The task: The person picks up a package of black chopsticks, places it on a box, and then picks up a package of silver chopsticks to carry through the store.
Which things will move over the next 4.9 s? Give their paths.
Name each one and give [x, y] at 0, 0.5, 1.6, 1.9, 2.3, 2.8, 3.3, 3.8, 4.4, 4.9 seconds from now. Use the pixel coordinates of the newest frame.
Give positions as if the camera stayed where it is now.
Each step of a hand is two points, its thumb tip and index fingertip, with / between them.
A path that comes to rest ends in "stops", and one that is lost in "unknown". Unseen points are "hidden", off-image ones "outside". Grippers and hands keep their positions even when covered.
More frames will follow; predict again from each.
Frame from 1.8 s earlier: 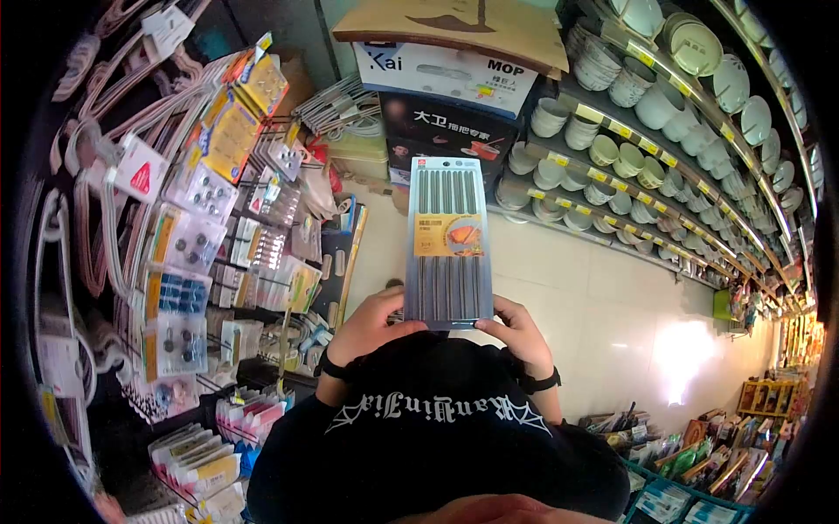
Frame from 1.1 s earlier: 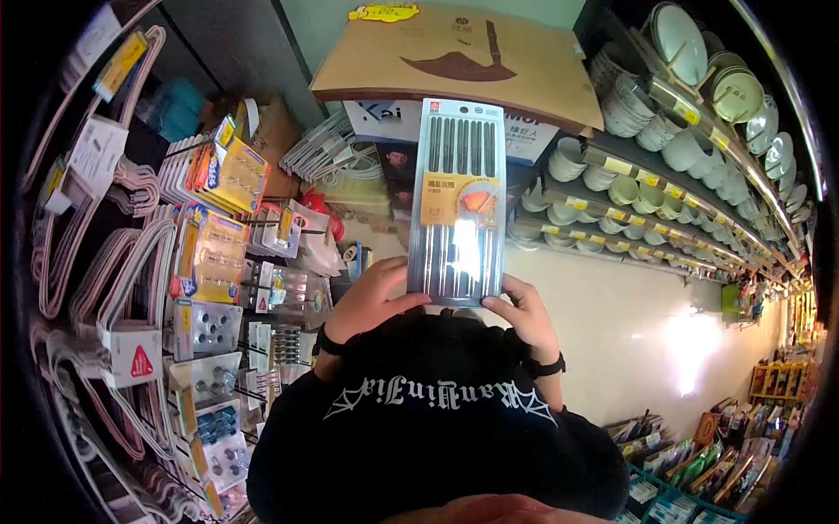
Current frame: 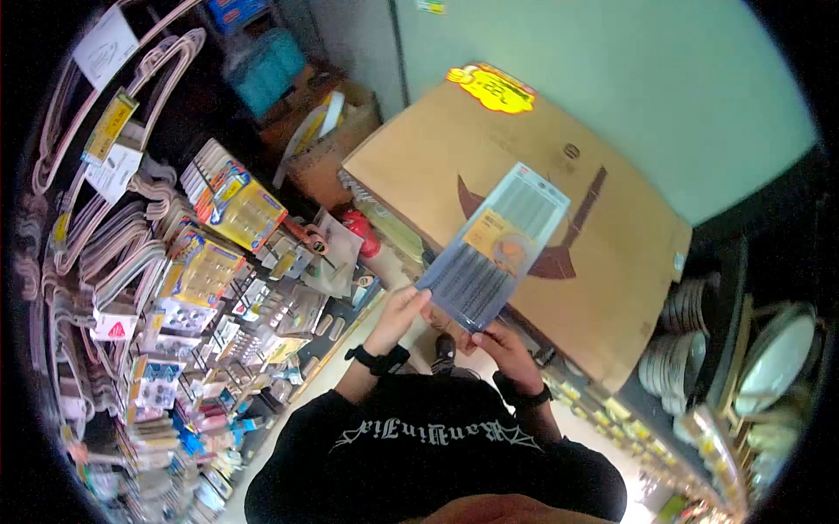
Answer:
package of metal chopsticks with yellow label: [496, 245] [490, 226] hidden hidden hidden hidden hidden hidden hidden hidden
left hand: [426, 292]/[427, 308] [384, 330]/[388, 326] outside outside outside outside outside outside outside outside
right hand: [473, 337]/[463, 339] [426, 321]/[418, 330] outside outside outside outside outside outside outside outside

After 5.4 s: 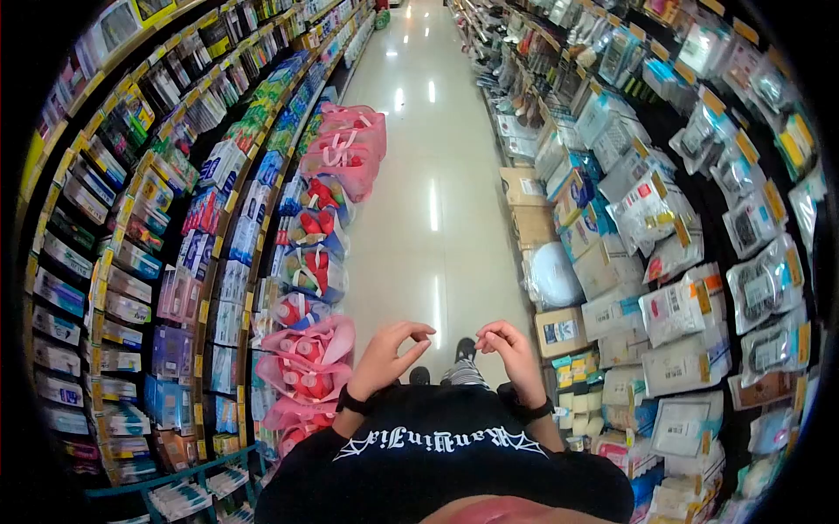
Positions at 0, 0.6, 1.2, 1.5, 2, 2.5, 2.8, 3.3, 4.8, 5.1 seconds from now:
left hand: [427, 344]/[430, 332] [467, 204]/[468, 198] [499, 151]/[499, 149] [482, 110]/[484, 108] [452, 85]/[454, 84] [457, 54]/[457, 54] [472, 49]/[472, 49] [469, 38]/[470, 39] [457, 11]/[458, 12] [459, 10]/[460, 11]
right hand: [488, 335]/[479, 335] [504, 193]/[496, 195] [525, 155]/[519, 157] [509, 112]/[503, 113] [469, 86]/[465, 89] [467, 53]/[463, 56] [482, 51]/[478, 54] [478, 43]/[476, 45] [463, 15]/[461, 18] [464, 13]/[462, 15]

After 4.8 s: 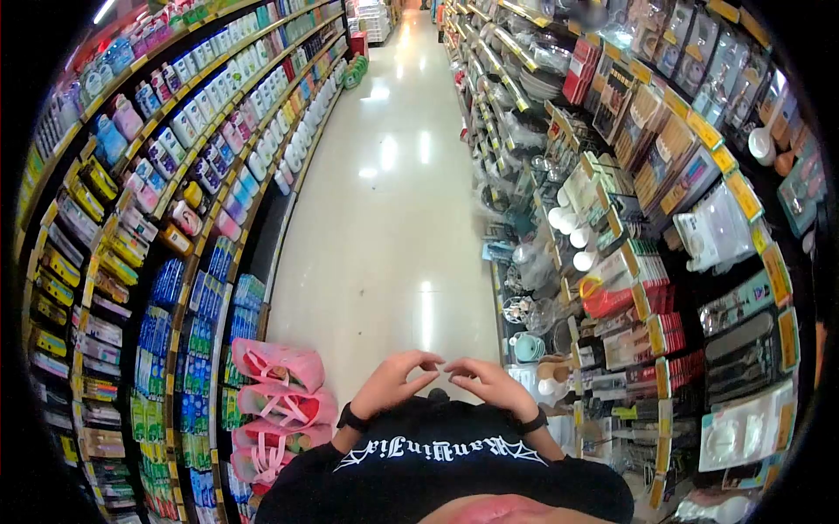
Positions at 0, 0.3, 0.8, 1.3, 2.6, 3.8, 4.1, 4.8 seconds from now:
package of metal chopsticks with yellow label: [600, 84] [600, 84] [600, 84] [600, 84] [600, 84] [583, 67] [576, 78] [575, 131]
left hand: [434, 375]/[439, 361] [446, 307]/[451, 297] [424, 188]/[430, 183] [452, 153]/[456, 151] [577, 100]/[587, 98] [548, 86]/[554, 89] [538, 94]/[544, 98] [522, 145]/[529, 153]
right hand: [455, 381]/[448, 370] [464, 320]/[458, 312] [443, 203]/[441, 199] [470, 160]/[468, 161] [592, 107]/[593, 113] [557, 93]/[564, 98] [545, 102]/[546, 104] [515, 150]/[525, 162]

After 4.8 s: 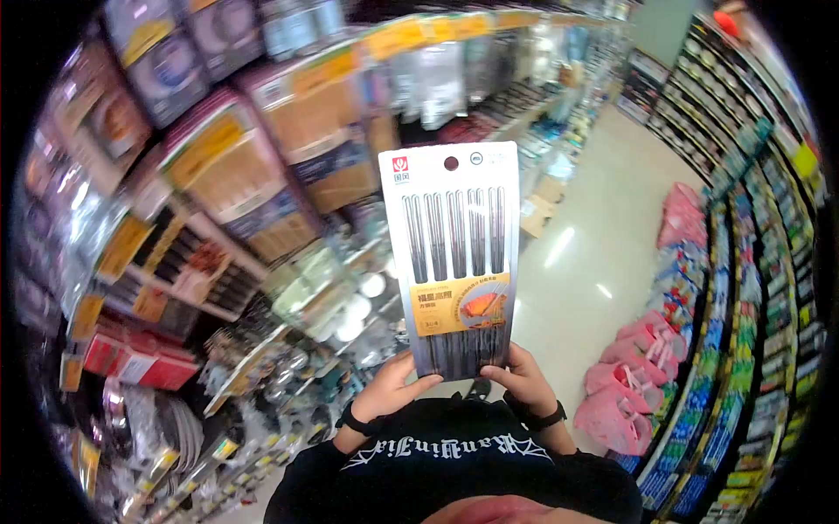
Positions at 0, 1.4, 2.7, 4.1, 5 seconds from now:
package of metal chopsticks with yellow label: [455, 272] [664, 157] [698, 142] [682, 98] [681, 89]
left hand: [438, 379]/[438, 363] [632, 200]/[633, 196] [682, 164]/[681, 163] [674, 116]/[671, 113] [672, 101]/[672, 102]
right hand: [482, 370]/[476, 348] [647, 213]/[649, 209] [687, 175]/[690, 175] [680, 122]/[679, 121] [676, 108]/[678, 109]

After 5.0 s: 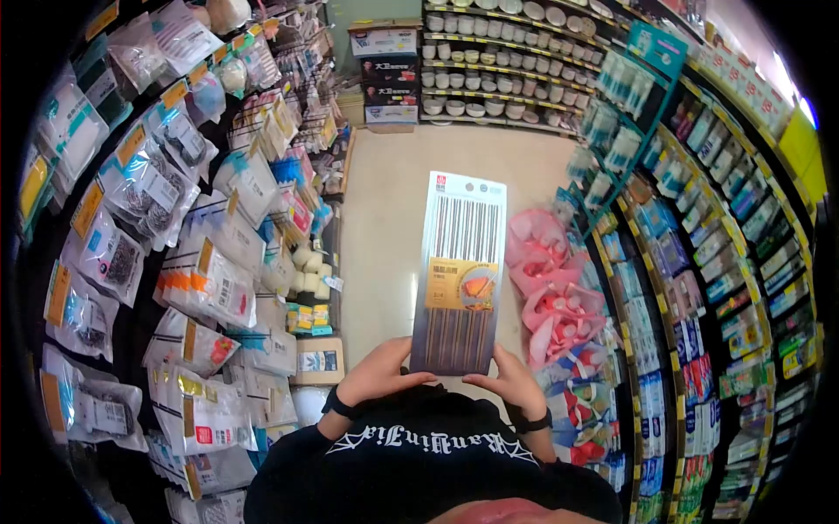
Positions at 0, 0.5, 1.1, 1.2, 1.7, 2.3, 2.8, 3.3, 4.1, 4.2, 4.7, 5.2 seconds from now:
package of metal chopsticks with yellow label: [460, 279] [394, 201] [419, 121] [429, 123] [440, 107] [383, 79] [363, 72] [394, 53] [414, 35] [409, 33] [393, 37] [405, 28]
left hand: [435, 379]/[434, 347] [387, 276]/[381, 253] [423, 174]/[417, 161] [434, 167]/[427, 158] [434, 137]/[433, 137] [376, 100]/[377, 99] [370, 87]/[367, 88] [399, 66]/[396, 67] [404, 46]/[404, 45] [402, 43]/[402, 43] [394, 43]/[392, 44] [406, 34]/[404, 34]
right hand: [465, 380]/[474, 339] [411, 276]/[417, 246] [446, 167]/[443, 146] [455, 166]/[452, 148] [452, 143]/[455, 133] [391, 100]/[395, 94] [382, 84]/[382, 80] [410, 66]/[408, 60] [414, 48]/[417, 44] [411, 46]/[414, 42] [402, 44]/[402, 45] [414, 34]/[413, 35]

